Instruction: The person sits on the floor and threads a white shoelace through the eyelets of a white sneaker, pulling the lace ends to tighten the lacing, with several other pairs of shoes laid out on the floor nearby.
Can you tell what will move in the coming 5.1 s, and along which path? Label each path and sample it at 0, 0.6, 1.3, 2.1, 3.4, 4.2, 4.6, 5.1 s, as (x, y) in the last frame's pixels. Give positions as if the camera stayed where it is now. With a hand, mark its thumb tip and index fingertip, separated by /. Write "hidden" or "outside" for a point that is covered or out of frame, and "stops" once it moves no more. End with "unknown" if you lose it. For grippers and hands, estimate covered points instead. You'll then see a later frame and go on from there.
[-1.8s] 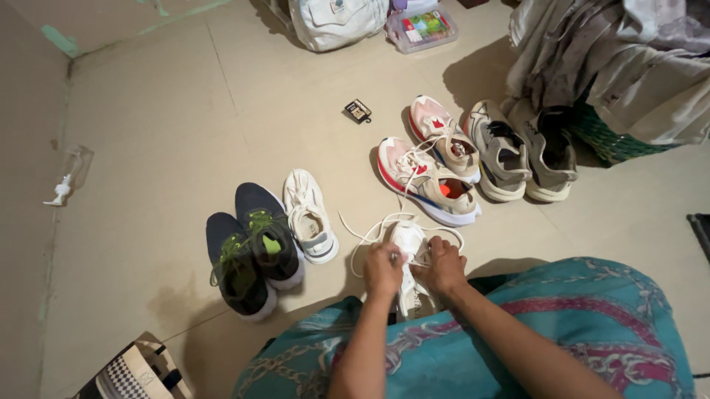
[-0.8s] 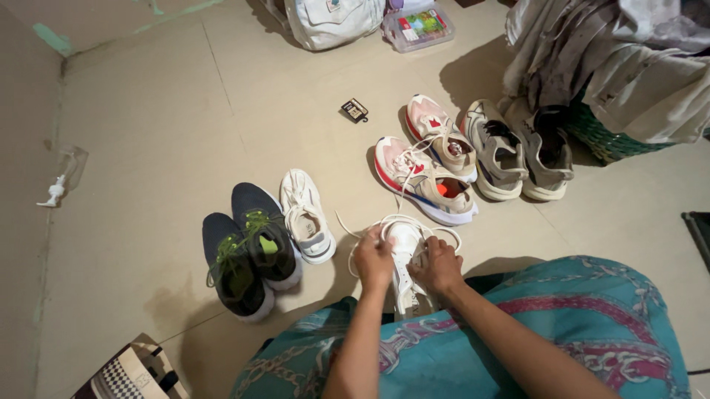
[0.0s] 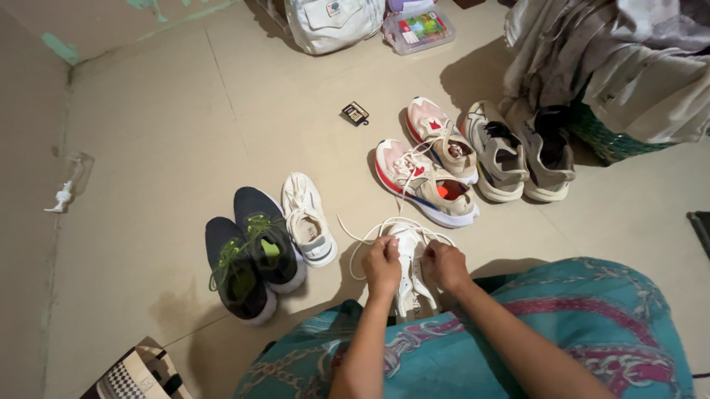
white shoelace: (394, 226) (411, 237) (403, 224) (406, 233) (397, 256) stops
left hand: (395, 240)/(394, 239) (404, 247)/(402, 247) (349, 243)/(350, 237) (395, 246)/(395, 236) (392, 271)/(392, 264) (394, 262)/(393, 263) (354, 256)/(355, 255) (377, 258)/(381, 254)
right hand: (424, 257)/(427, 252) (450, 219)/(442, 214) (486, 202)/(483, 198) (431, 237)/(427, 234) (408, 266)/(405, 258) (409, 267)/(406, 262) (410, 269)/(407, 263) (416, 268)/(412, 260)

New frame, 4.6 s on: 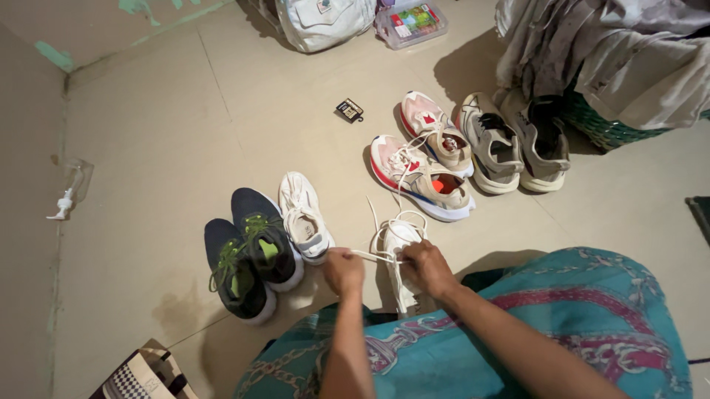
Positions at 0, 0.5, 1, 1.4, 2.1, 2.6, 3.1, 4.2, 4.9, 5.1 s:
white shoelace: (386, 255) (390, 254) (394, 251) (384, 252) (402, 250) (398, 248) (411, 257) (390, 259) (391, 251) (395, 257)
left hand: (352, 255)/(353, 254) (374, 256)/(379, 253) (395, 265)/(392, 257) (371, 258)/(364, 248) (396, 253)/(383, 240) (381, 258)/(382, 249) (398, 267)/(393, 264) (368, 232)/(371, 240) (384, 249)/(388, 238) (390, 267)/(385, 247)
right hand: (407, 267)/(404, 261) (414, 266)/(410, 257) (413, 262)/(411, 255) (415, 261)/(411, 254) (415, 250)/(414, 244) (422, 243)/(422, 239) (436, 242)/(428, 246) (408, 271)/(421, 246) stops

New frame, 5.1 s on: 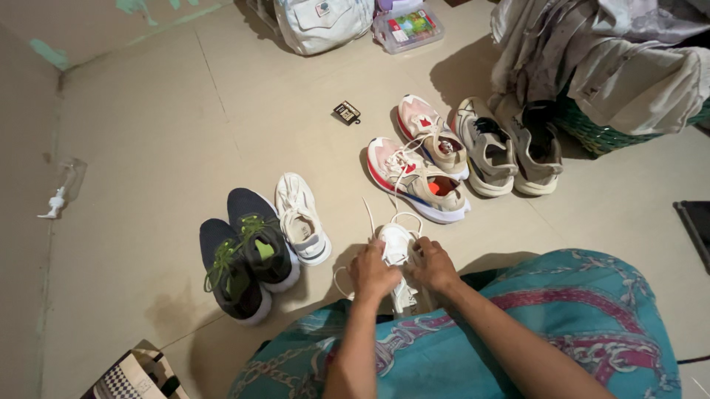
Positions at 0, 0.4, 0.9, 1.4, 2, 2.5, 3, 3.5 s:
white shoelace: (393, 257) (380, 253) (390, 252) (394, 243) (380, 234) (391, 230) (398, 233) (387, 248)
left hand: (388, 267)/(383, 248) (366, 249)/(357, 243) (386, 266)/(386, 262) (395, 251)/(396, 241) (377, 239)/(378, 239) (354, 233)/(352, 239) (378, 239)/(374, 241) (357, 236)/(362, 232)
right hand: (406, 270)/(417, 248) (407, 266)/(416, 245) (401, 261)/(400, 256) (399, 261)/(399, 253) (402, 252)/(403, 235) (452, 218)/(444, 220) (443, 223)/(442, 224) (434, 213)/(431, 217)

